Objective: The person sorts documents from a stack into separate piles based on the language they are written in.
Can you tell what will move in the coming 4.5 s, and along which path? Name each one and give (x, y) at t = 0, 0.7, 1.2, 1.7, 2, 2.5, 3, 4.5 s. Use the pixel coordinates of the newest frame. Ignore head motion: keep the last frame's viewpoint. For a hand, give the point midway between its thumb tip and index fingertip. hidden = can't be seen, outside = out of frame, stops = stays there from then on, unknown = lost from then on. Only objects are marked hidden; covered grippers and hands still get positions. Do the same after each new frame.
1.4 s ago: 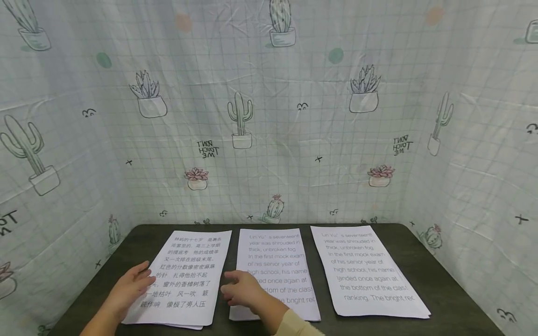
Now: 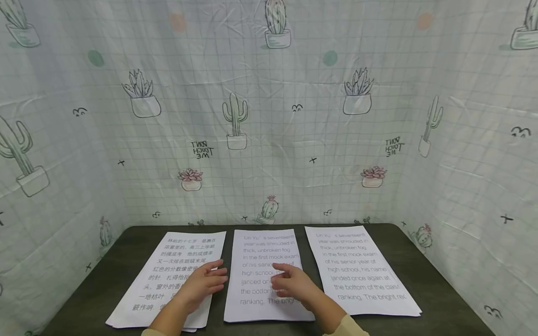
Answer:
white sheet with English text: (266, 271) (266, 271) (266, 271) (267, 270) (267, 272) (267, 271) (267, 270) (308, 251)
left hand: (234, 269) (242, 268) (235, 272) (240, 280) (242, 282) (240, 283) (241, 278) (281, 267)
right hand: (281, 272) (306, 270) (318, 272) (315, 281) (312, 283) (312, 283) (312, 282) (355, 270)

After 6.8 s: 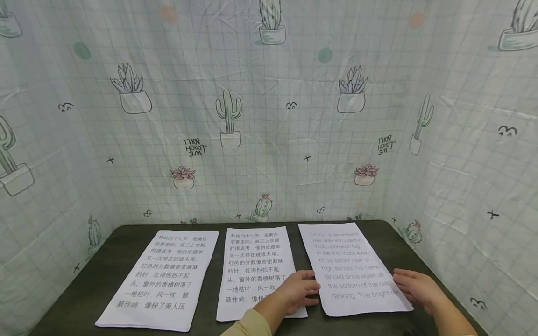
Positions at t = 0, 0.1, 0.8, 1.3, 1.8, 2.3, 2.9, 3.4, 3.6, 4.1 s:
left hand: (326, 278) (325, 277) (299, 266) (270, 260) (237, 257) (230, 262) (233, 274) stops
right hand: (400, 272) (401, 271) (371, 255) (344, 253) (326, 254) (314, 260) (308, 271) (305, 276) stops

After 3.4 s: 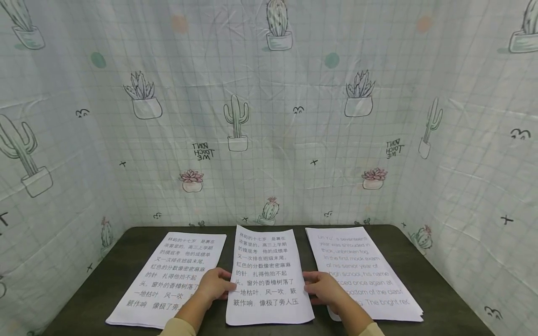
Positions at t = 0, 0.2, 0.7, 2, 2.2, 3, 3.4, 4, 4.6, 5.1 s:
white sheet with large Chinese text: (267, 273) (267, 273) (267, 272) (244, 250) (228, 253) (189, 263) (180, 266) (177, 273) (177, 277) (175, 277)
left hand: (243, 281) (242, 281) (244, 278) (219, 266) (203, 268) (160, 280) (149, 282) (145, 283) (147, 279) (151, 268)
right hand: (312, 280) (312, 280) (313, 280) (293, 269) (277, 271) (236, 280) (225, 284) (219, 290) (218, 290) (228, 283)

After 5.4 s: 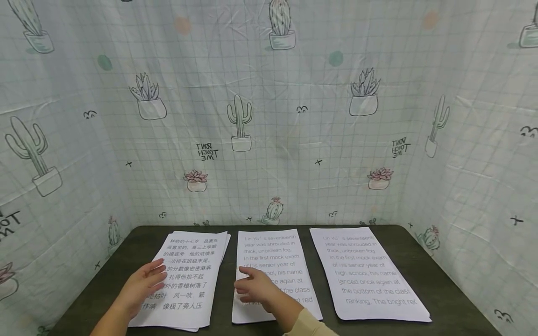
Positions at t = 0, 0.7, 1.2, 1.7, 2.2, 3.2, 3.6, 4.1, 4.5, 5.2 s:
white sheet with English text: (272, 271) (272, 271) (272, 271) (272, 271) (271, 272) (273, 271) (273, 271) (272, 257) (281, 250) (313, 251)
left hand: (176, 264) (228, 268) (245, 270) (244, 272) (246, 278) (246, 281) (247, 277) (246, 273) (254, 269) (286, 268)
right hand: (247, 275) (276, 270) (301, 268) (319, 270) (319, 277) (318, 284) (317, 284) (318, 277) (329, 272) (363, 272)

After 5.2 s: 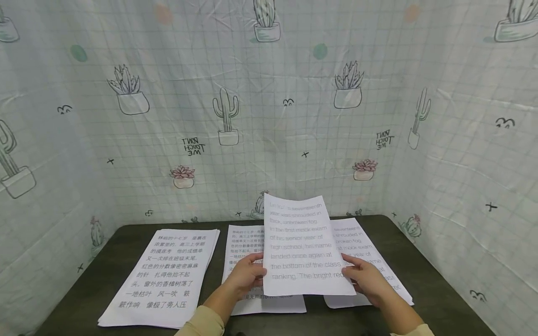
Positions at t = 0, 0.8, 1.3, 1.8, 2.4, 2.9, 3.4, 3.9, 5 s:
white sheet with English text: (302, 245) (334, 246) (343, 251) (347, 258) stops
left hand: (275, 262) (308, 264) (318, 268) (323, 271) (326, 273) (324, 270) (301, 260) (264, 254) (230, 270)
right hand: (350, 262) (385, 264) (395, 266) (398, 269) (402, 271) (402, 263) (375, 256) (343, 251) (310, 268)

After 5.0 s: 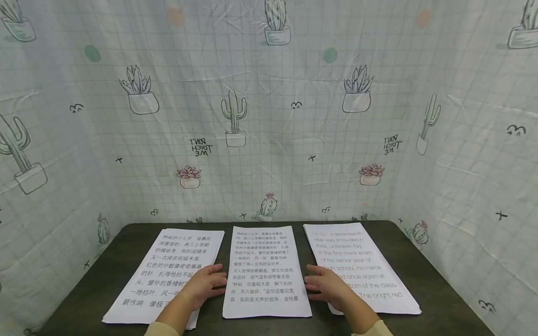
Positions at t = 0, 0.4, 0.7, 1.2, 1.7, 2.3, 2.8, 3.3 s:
white sheet with small dense Chinese text: (265, 268) (265, 269) (266, 269) (258, 253) (230, 251) (192, 257) (175, 260) hidden
left hand: (234, 271) (240, 280) (240, 280) (230, 270) (203, 267) (165, 276) (146, 280) unknown
right hand: (315, 272) (311, 277) (310, 279) (302, 269) (275, 267) (239, 272) (220, 278) unknown

